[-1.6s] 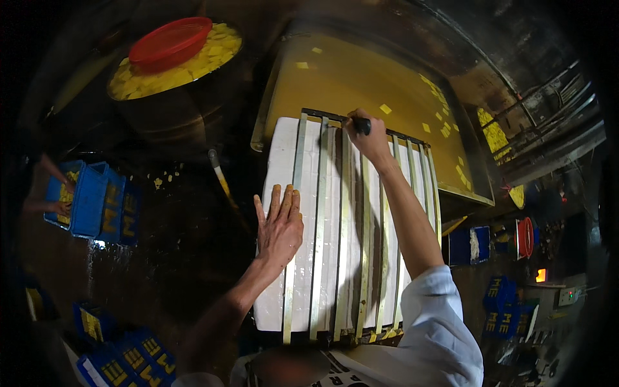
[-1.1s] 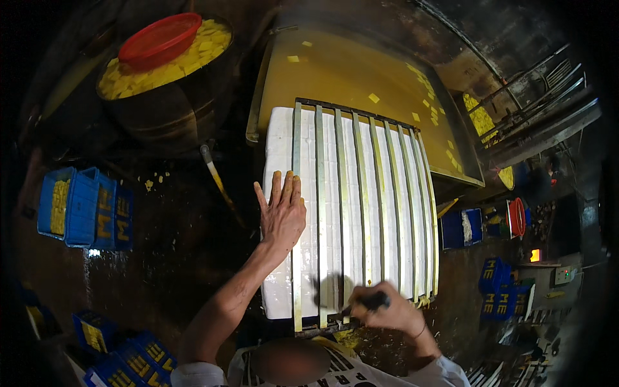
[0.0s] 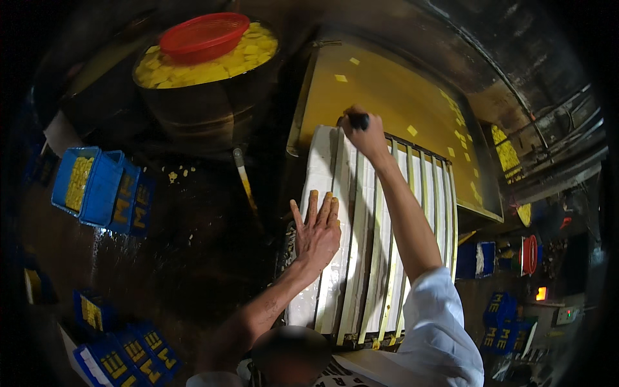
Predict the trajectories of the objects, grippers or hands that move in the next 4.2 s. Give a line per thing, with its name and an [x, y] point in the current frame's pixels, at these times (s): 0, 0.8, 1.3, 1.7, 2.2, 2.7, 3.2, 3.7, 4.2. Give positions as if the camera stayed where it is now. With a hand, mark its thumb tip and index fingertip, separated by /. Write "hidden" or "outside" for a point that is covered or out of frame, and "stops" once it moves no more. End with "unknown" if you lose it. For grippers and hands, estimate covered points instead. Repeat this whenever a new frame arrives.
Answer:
black-handled knife: [357, 121] [339, 337] [397, 137] [499, 106] [288, 328] [346, 300] [416, 287] [499, 257] [467, 191]
slatted metal cutting guide with dark end bars: [389, 232] [389, 232] [370, 232] [398, 243] [262, 336] [278, 319] [278, 319] hidden hidden
slatted metal cutting guide with yellow end bars: hidden hidden hidden hidden hidden hidden [402, 267] [444, 273] [393, 219]
left hand: [336, 224]/[333, 201] [290, 338]/[264, 307] [342, 347]/[338, 337] [308, 360]/[306, 350] outside outside [338, 384]/[326, 380] [430, 328]/[423, 325] [419, 329]/[414, 323]
right hand: [346, 121]/[349, 119] [326, 336]/[330, 332] [397, 141]/[398, 138] [492, 126]/[490, 111] [277, 339]/[280, 331] [340, 306]/[346, 300] [405, 294]/[406, 291] [506, 238]/[501, 240] [467, 193]/[463, 186]

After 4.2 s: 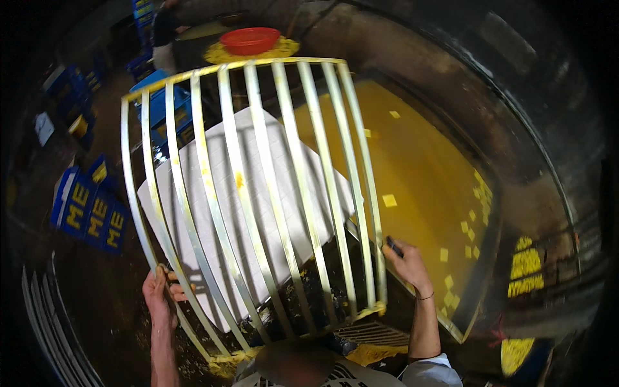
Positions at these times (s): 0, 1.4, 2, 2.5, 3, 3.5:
black-handled knife: [394, 247] [349, 186] [350, 183] [353, 179] [311, 117] [248, 101]
slatted metal cutting guide with yellow end bars: [253, 198] [235, 207] [232, 213] [235, 214] [234, 197] [234, 197]
left hand: [157, 268]/[167, 270] [176, 262]/[164, 262] [230, 332]/[225, 338] [235, 327]/[238, 325] [231, 245]/[214, 243] [253, 211]/[223, 193]
right hand: [388, 247]/[392, 238] [342, 194]/[342, 197] [342, 195]/[345, 196] [344, 190]/[344, 191] [310, 110]/[303, 113] [242, 108]/[247, 106]

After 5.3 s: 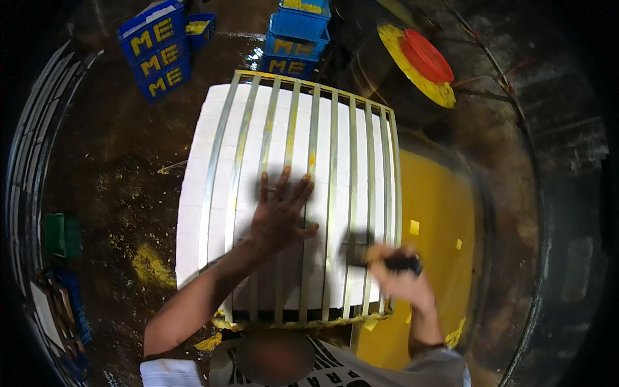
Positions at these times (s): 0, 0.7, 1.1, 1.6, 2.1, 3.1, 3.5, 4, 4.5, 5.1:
black-handled knife: [389, 261] [366, 274] [334, 144] [332, 85] [305, 261] [285, 73] [230, 316] [254, 78] [207, 335] [232, 326]
left hand: [314, 229]/[309, 185] [312, 211]/[308, 181] [222, 167]/[219, 143] [240, 165]/[238, 142] [230, 166]/[227, 142] [243, 171]/[241, 146] [238, 165]/[236, 141] [235, 176]/[227, 148] [183, 279]/[160, 239] [229, 242]/[233, 212]
right hand: [368, 264]/[369, 266] [345, 281]/[348, 279] [316, 144]/[324, 147] [315, 80]/[325, 80] [283, 255]/[288, 250] [266, 73]/[276, 72] [227, 318]/[234, 313] [232, 85]/[243, 80] [203, 331]/[210, 331] [225, 312]/[228, 311]

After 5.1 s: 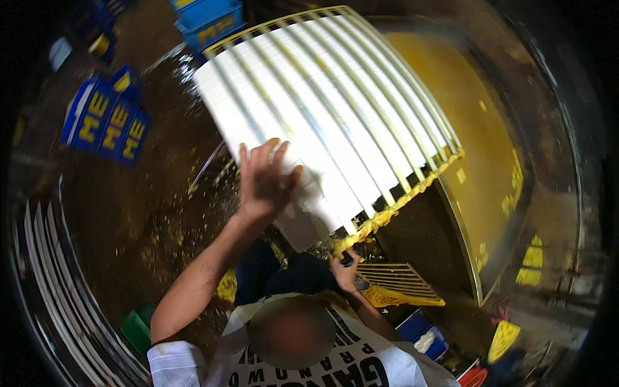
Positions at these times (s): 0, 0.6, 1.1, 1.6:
black-handled knife: [346, 259] hidden hidden [305, 238]
slatted metal cutting guide with yellow end bars: [334, 116] [347, 104] [371, 240] [350, 272]
left hand: [298, 170]/[283, 145] [244, 37]/[238, 41] [301, 242]/[322, 227] [293, 294]/[305, 276]
right hand: [332, 252]/[333, 250] [367, 223]/[363, 218] [345, 292]/[352, 295] [337, 273]/[342, 272]

